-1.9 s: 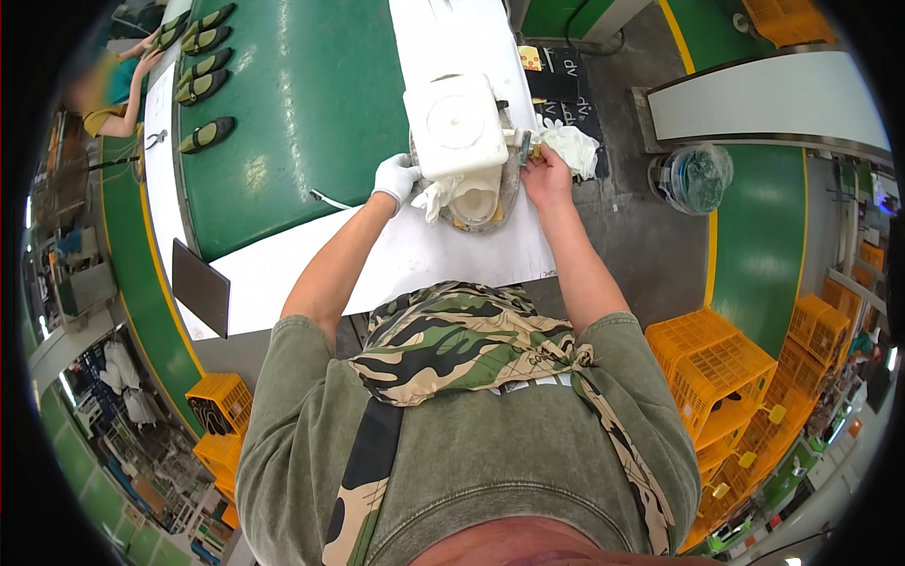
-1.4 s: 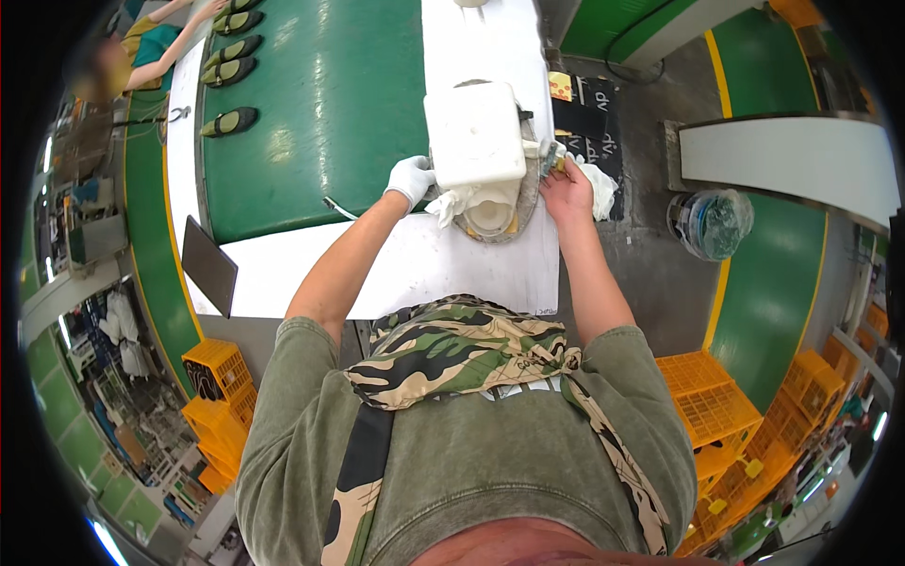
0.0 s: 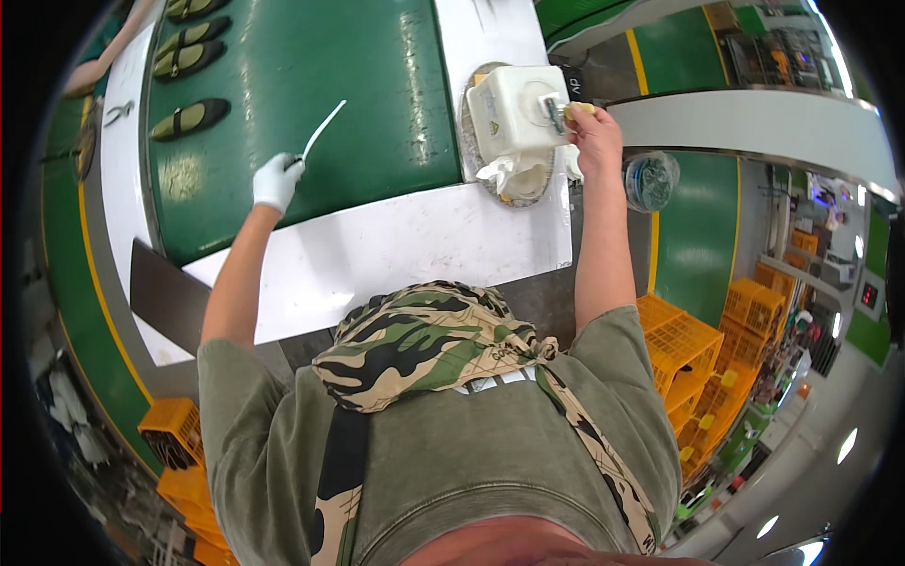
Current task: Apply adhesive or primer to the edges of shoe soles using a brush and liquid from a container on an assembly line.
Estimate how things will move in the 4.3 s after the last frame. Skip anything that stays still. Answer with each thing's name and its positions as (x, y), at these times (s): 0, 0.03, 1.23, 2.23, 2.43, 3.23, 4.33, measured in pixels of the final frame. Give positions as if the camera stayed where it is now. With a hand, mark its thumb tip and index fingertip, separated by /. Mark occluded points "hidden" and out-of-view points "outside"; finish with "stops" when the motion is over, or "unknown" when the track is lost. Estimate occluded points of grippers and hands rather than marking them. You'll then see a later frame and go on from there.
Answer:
white plastic glue dispenser with tray base: (515, 125) (515, 125) (515, 125) (518, 125) (513, 125) (530, 123) (533, 119)
white toothbrush with dark bristles: (321, 130) (323, 129) (583, 84) (501, 69) (506, 59) (455, 64) (450, 72)
left hand: (301, 165)/(297, 162) (303, 167)/(300, 164) (541, 48)/(490, 29) (553, 83)/(505, 89) (543, 83)/(499, 87) (560, 88)/(516, 91) (563, 90)/(519, 86)
right hand: (573, 104)/(574, 105) (574, 103)/(575, 105) (614, 112)/(607, 103) (523, 93)/(522, 86) (529, 80)/(531, 78) (496, 66)/(493, 65) (495, 75)/(490, 74)

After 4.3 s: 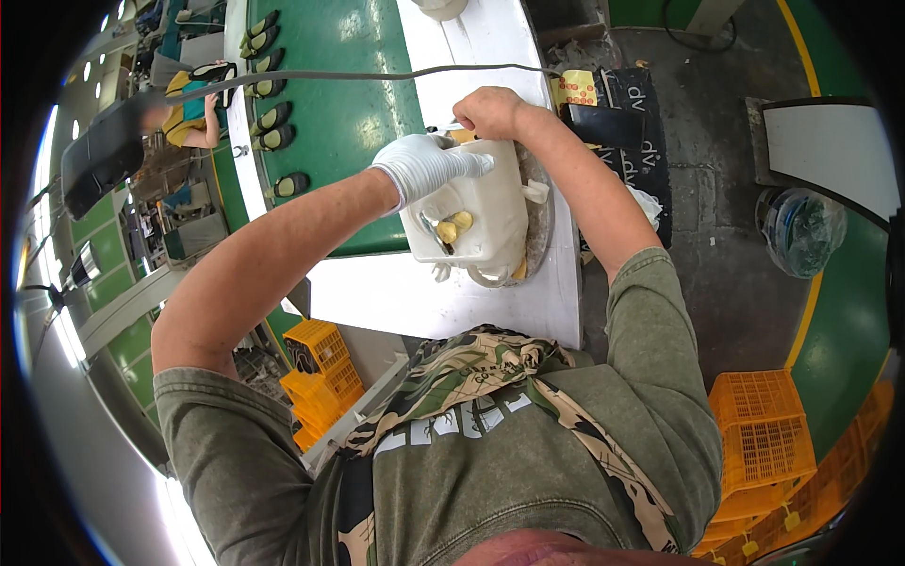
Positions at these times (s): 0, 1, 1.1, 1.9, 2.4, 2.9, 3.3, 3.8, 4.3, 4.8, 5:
white plastic glue dispenser with tray base: (471, 207) (470, 202) (470, 203) (467, 212) (467, 212) (467, 212) (467, 212) (484, 196) (462, 191) (448, 187) (441, 190)
white toothbrush with dark bristles: (445, 127) (476, 88) (477, 91) (495, 82) stops
left hand: (490, 167)/(463, 161) (493, 156)/(459, 158) (489, 154)/(455, 153) (384, 218)/(403, 217) (398, 280)/(412, 277) (397, 271)/(403, 276) (411, 267)/(422, 258) (483, 227)/(488, 221) (486, 233)/(495, 231) (482, 235)/(489, 230) (452, 247)/(458, 239)
right hand: (481, 126)/(474, 127) (509, 93)/(500, 91) (512, 93)/(502, 91) (592, 235)/(596, 231) (563, 277)/(567, 274) (569, 281)/(576, 278) (583, 239)/(590, 229) (579, 222)/(585, 207) (576, 184)/(575, 170) (568, 160)/(566, 146) (479, 145)/(495, 128)

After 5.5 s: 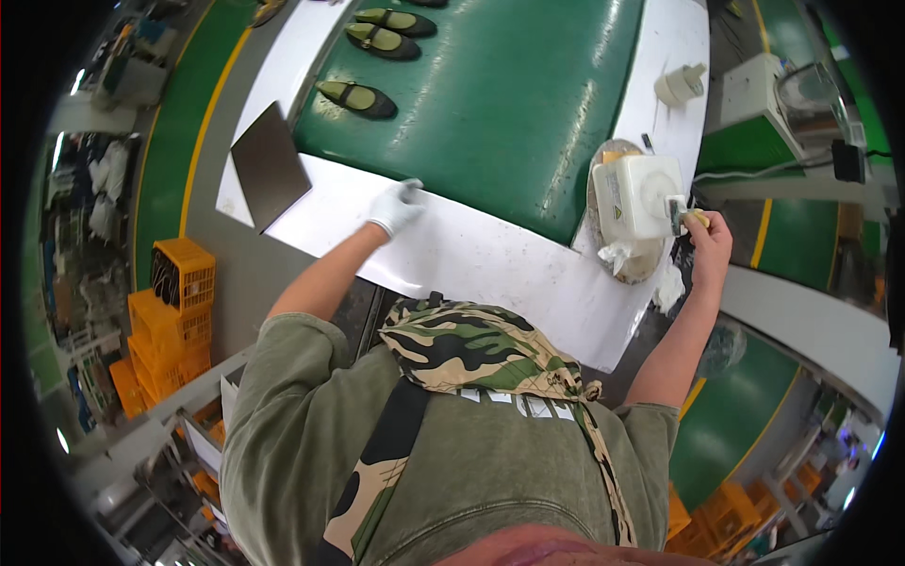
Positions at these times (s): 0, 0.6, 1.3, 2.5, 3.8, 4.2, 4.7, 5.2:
yellow-handled brush with white pad: (687, 216) (655, 286) (650, 266) (572, 209) (266, 249) (252, 326) (230, 349) (250, 324)
black strapped shoe on green last: (356, 99) (366, 105) (370, 95) (448, 215) (313, 320) (249, 351) (224, 362) (212, 401)
left hand: (420, 207)/(416, 188) (341, 121)/(361, 92) (350, 112)/(354, 96) (489, 238)/(492, 173) (326, 319)/(337, 265) (246, 339)/(261, 301) (220, 346)/(228, 323) (216, 388)/(214, 361)
right hand: (689, 215)/(691, 217) (650, 290)/(656, 293) (650, 275)/(651, 273) (573, 197)/(588, 192) (278, 235)/(282, 215) (267, 317)/(262, 298) (243, 343)/(239, 326) (265, 312)/(254, 300)

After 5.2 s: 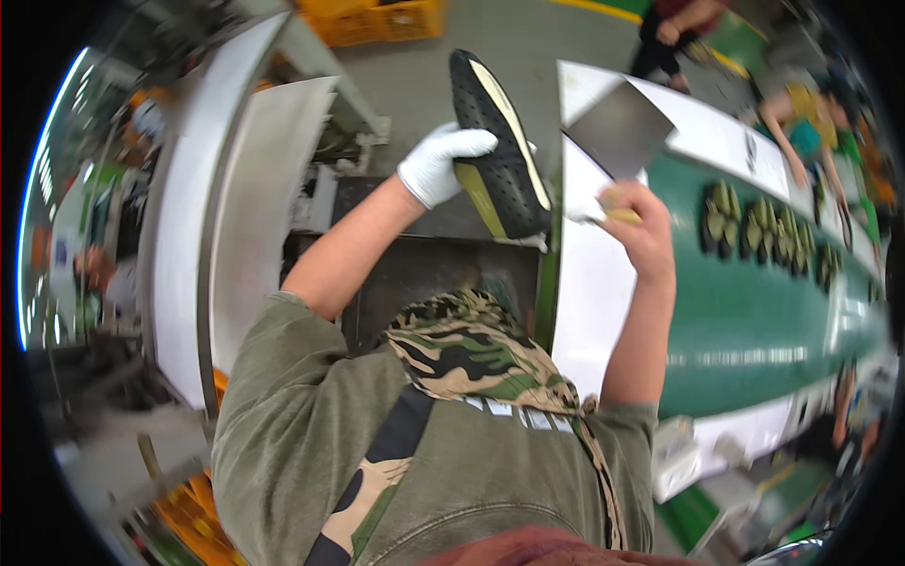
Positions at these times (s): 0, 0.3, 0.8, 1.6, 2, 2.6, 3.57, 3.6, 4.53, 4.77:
yellow-handled brush with white pad: (601, 214) (617, 224) (631, 247) (676, 320) (681, 350) (692, 310) (668, 355) (667, 357) (724, 317) (730, 327)
black strapped shoe on green last: (498, 149) (259, 224) (154, 326) hidden hidden hidden hidden hidden hidden hidden
black strapped shoe on green last: (711, 221) (711, 221) (711, 221) (711, 221) (711, 221) (711, 221) (693, 223) (696, 223) (704, 268) (704, 289)
left hand: (489, 139)/(515, 130) (252, 114)/(271, 98) (132, 285)/(144, 286) (583, 129)/(574, 86) (654, 179)/(668, 155) (646, 115)/(644, 96) (685, 208)/(695, 209) (685, 211)/(696, 210) (685, 294)/(726, 284) (685, 319)/(716, 298)
right hand: (604, 225)/(620, 214) (616, 226)/(625, 220) (632, 245)/(641, 245) (676, 320)/(681, 324) (682, 349)/(685, 355) (694, 312)/(696, 320) (672, 356)/(669, 362) (670, 358)/(667, 364) (728, 315)/(729, 322) (736, 325)/(734, 330)

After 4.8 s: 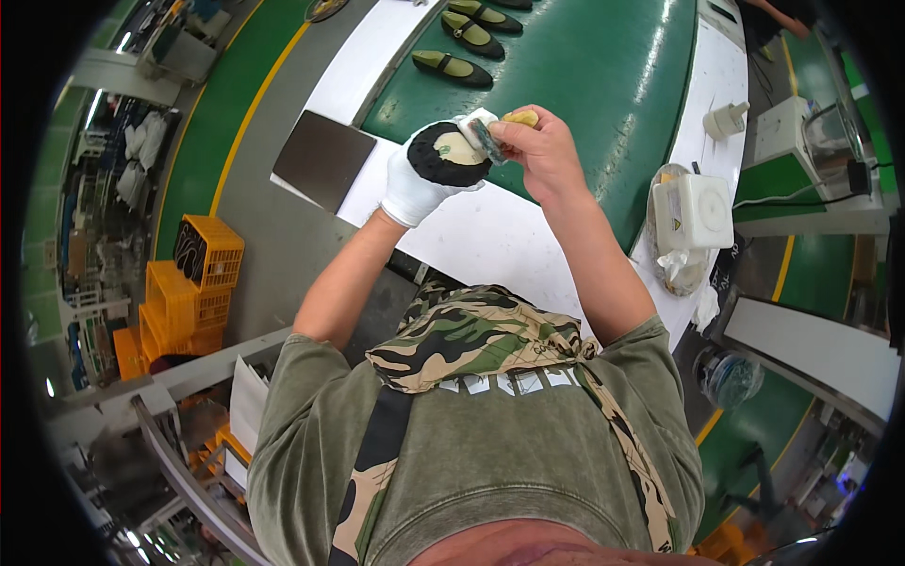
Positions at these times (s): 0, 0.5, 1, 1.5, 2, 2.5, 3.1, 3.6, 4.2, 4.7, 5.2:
yellow-handled brush with white pad: (498, 132) (434, 135) (349, 188) (309, 303) (273, 332) (295, 292) (351, 231) (436, 189) (573, 199) (566, 212) (498, 92)
black strapped shoe on green last: (450, 153) (441, 204) (380, 270) (302, 307) (272, 335) (194, 410) outside hidden hidden hidden hidden
black strapped shoe on green last: (452, 68) (452, 68) (452, 68) (452, 68) (452, 68) (452, 68) (452, 68) (452, 68) (452, 68) (449, 89) (408, 76)
left hand: (481, 183)/(466, 137) (464, 252)/(453, 208) (360, 280)/(389, 246) (270, 311)/(292, 285) (239, 349)/(258, 316) (184, 435)/(181, 410) outside (123, 439)/(117, 438) (415, 117)/(425, 88) (435, 99)/(443, 89) (427, 103)/(426, 68)
right hand: (495, 124)/(509, 123) (429, 135)/(442, 120) (349, 189)/(360, 171) (309, 306)/(310, 283) (281, 341)/(278, 319) (296, 295)/(295, 278) (349, 228)/(353, 215) (434, 187)/(439, 180) (574, 193)/(579, 197) (573, 207)/(578, 212) (500, 90)/(511, 91)

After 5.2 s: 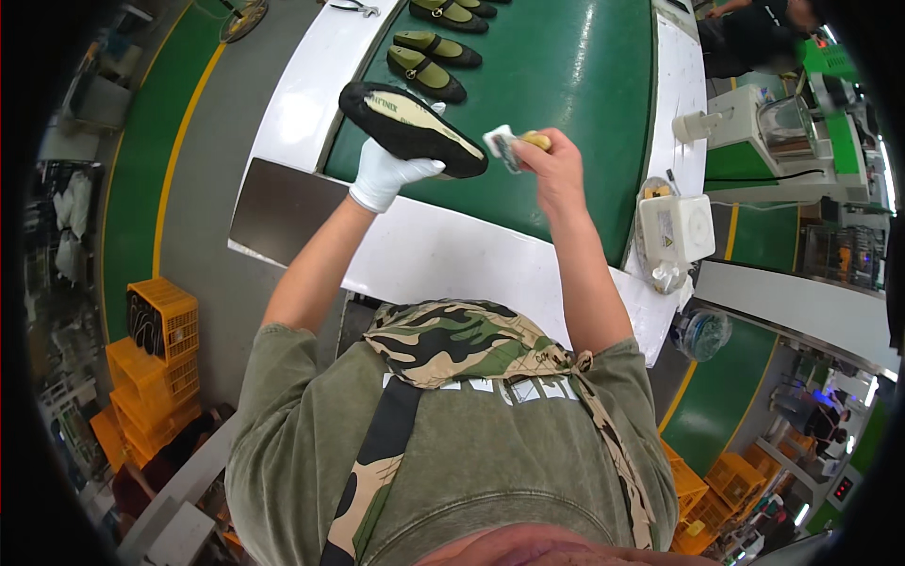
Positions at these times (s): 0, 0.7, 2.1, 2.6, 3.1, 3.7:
yellow-handled brush with white pad: (515, 144) (540, 207) (369, 341) (316, 415) (331, 434) (317, 390)
black strapped shoe on green last: (413, 130) (489, 234) (410, 405) (343, 451) (295, 451) (295, 516)
left hand: (441, 165)/(430, 118) (514, 256)/(495, 201) (429, 412)/(406, 351) (342, 454)/(338, 408) (292, 450)/(286, 417) (291, 517)/(281, 502)
right hand: (519, 143)/(528, 143) (542, 200)/(552, 197) (378, 347)/(388, 330) (323, 420)/(320, 406) (337, 437)/(326, 426) (319, 393)/(311, 380)

